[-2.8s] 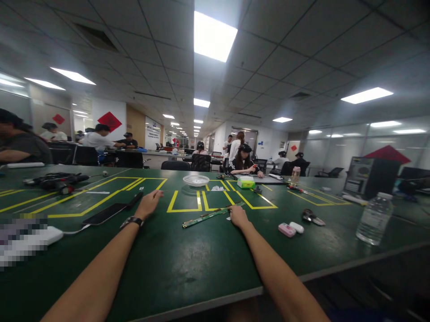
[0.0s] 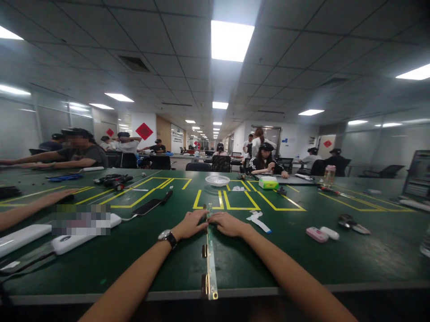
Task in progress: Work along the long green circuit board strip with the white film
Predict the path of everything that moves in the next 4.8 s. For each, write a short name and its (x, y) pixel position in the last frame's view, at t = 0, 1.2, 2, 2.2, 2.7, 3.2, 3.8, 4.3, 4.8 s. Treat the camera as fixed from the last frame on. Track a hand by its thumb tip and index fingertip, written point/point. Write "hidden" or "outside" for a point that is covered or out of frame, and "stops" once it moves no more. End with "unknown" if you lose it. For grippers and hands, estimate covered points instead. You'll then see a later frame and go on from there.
long green circuit board strip: (210, 243) (210, 250) (209, 251) (209, 250) (208, 251) (229, 216) (235, 212) (233, 217) (203, 248)
white flat film cable: (258, 221) (221, 230) (222, 231) (222, 231) (223, 232) (249, 220) (257, 223) stops
left hand: (207, 223)/(209, 213) (209, 231)/(211, 220) (209, 231)/(213, 221) (209, 231)/(213, 221) (208, 220)/(209, 210) (205, 219)/(207, 213) (206, 221)/(208, 216) (206, 221)/(208, 215) (208, 230)/(211, 218)
right hand: (219, 225)/(208, 224) (218, 223)/(216, 222) (216, 223)/(215, 224) (216, 223)/(215, 224) (218, 222)/(208, 222) (251, 212)/(247, 211) (260, 212)/(255, 210) (255, 211)/(250, 211) (220, 225)/(208, 222)

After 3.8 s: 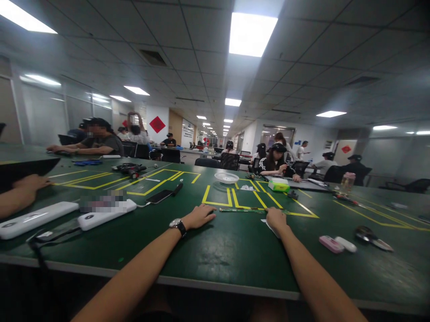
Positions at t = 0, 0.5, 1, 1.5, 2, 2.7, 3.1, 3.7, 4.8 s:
long green circuit board strip: (243, 210) (242, 215) (211, 242) (213, 244) stops
white flat film cable: (267, 224) (270, 226) (270, 226) (257, 222) (232, 228) stops
left hand: (215, 216)/(217, 211) (215, 216)/(217, 211) (218, 225)/(221, 214) (218, 225)/(220, 217) (219, 226)/(221, 217) (220, 226)/(222, 217) (219, 226)/(222, 217) (219, 225)/(222, 217) (218, 218)/(221, 209)
right hand: (270, 213)/(265, 211) (265, 211)/(260, 212) (229, 221)/(218, 217) (257, 215)/(254, 216) (231, 220)/(226, 221) (229, 220)/(224, 221) (228, 220)/(227, 219) (233, 220)/(224, 221) (230, 218)/(218, 216)

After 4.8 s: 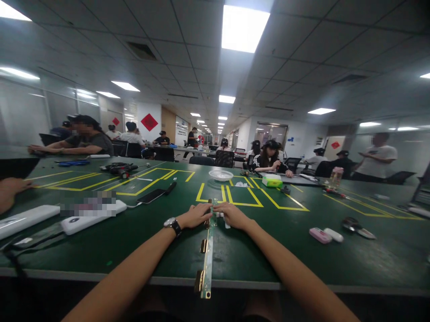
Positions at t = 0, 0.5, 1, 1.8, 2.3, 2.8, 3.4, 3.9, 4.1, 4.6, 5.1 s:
long green circuit board strip: (210, 241) (229, 212) (232, 210) (233, 210) (204, 237) (202, 242) stops
white flat film cable: (226, 223) (259, 215) (259, 214) (264, 215) (264, 215) (255, 213) (222, 222) (221, 222) (222, 223) (225, 223) (221, 221)
right hand: (225, 215)/(213, 213) (255, 208)/(251, 206) (258, 209)/(253, 205) (251, 205)/(252, 205) (218, 224)/(212, 217) (255, 209)/(255, 209) (223, 218)/(216, 218) (222, 219)/(214, 218) (222, 219)/(213, 218) (223, 219)/(212, 218) (222, 217)/(216, 219)

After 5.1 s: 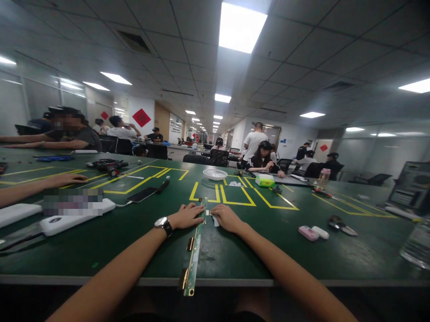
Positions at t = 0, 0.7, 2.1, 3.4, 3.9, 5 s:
long green circuit board strip: (197, 240) (198, 240) (227, 206) (196, 248) (199, 246) (201, 246)
white flat film cable: (215, 220) (218, 219) (249, 214) hidden (248, 220) (215, 225)
right hand: (216, 216)/(209, 217) (218, 214)/(207, 211) (252, 208)/(250, 207) (244, 205)/(244, 206) (219, 213)/(219, 214) (212, 217)/(210, 215)

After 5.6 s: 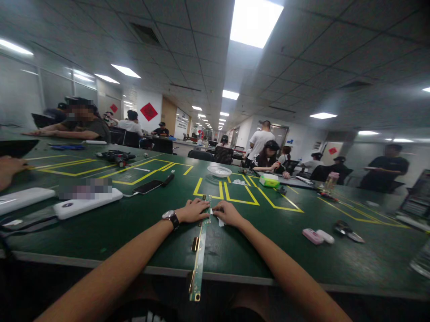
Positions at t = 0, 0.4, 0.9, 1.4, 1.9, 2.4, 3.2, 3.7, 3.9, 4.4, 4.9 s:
long green circuit board strip: (202, 241) (201, 241) (219, 211) (224, 205) (228, 207) (204, 245) stops
white flat film cable: (220, 221) (221, 221) (244, 215) (252, 218) (253, 219) (253, 219) (221, 221) stops
right hand: (215, 213)/(211, 212) (214, 211)/(211, 208) (244, 207)/(238, 204) (251, 206)/(246, 204) (251, 207)/(244, 202) (215, 216)/(202, 215) (218, 214)/(215, 213) (216, 215)/(213, 215) stops

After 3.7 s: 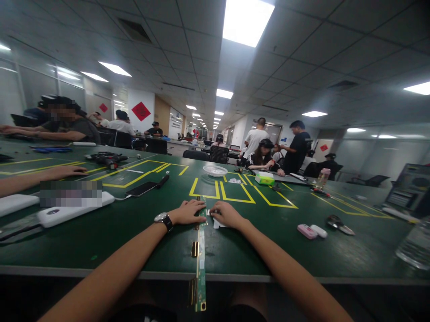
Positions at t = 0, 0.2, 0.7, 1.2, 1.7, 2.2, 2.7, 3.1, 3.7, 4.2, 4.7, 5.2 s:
long green circuit board strip: (201, 245) (201, 245) (201, 246) (200, 246) (199, 246) (199, 245) (199, 245) (199, 245) (198, 244) (202, 224) (229, 199) (231, 199)
white flat film cable: (216, 222) (216, 222) (216, 222) (217, 222) (218, 222) (220, 220) (218, 220) (219, 220) (220, 220) (227, 217) (252, 215) (253, 214)
right hand: (213, 214)/(210, 214) (213, 215)/(210, 215) (213, 215)/(209, 215) (212, 214)/(207, 214) (212, 215)/(210, 214) (216, 213)/(215, 211) (216, 212)/(214, 212) (216, 212)/(214, 213) (216, 212)/(212, 208) (225, 209)/(215, 207) (254, 205)/(251, 203) (253, 205)/(250, 203)

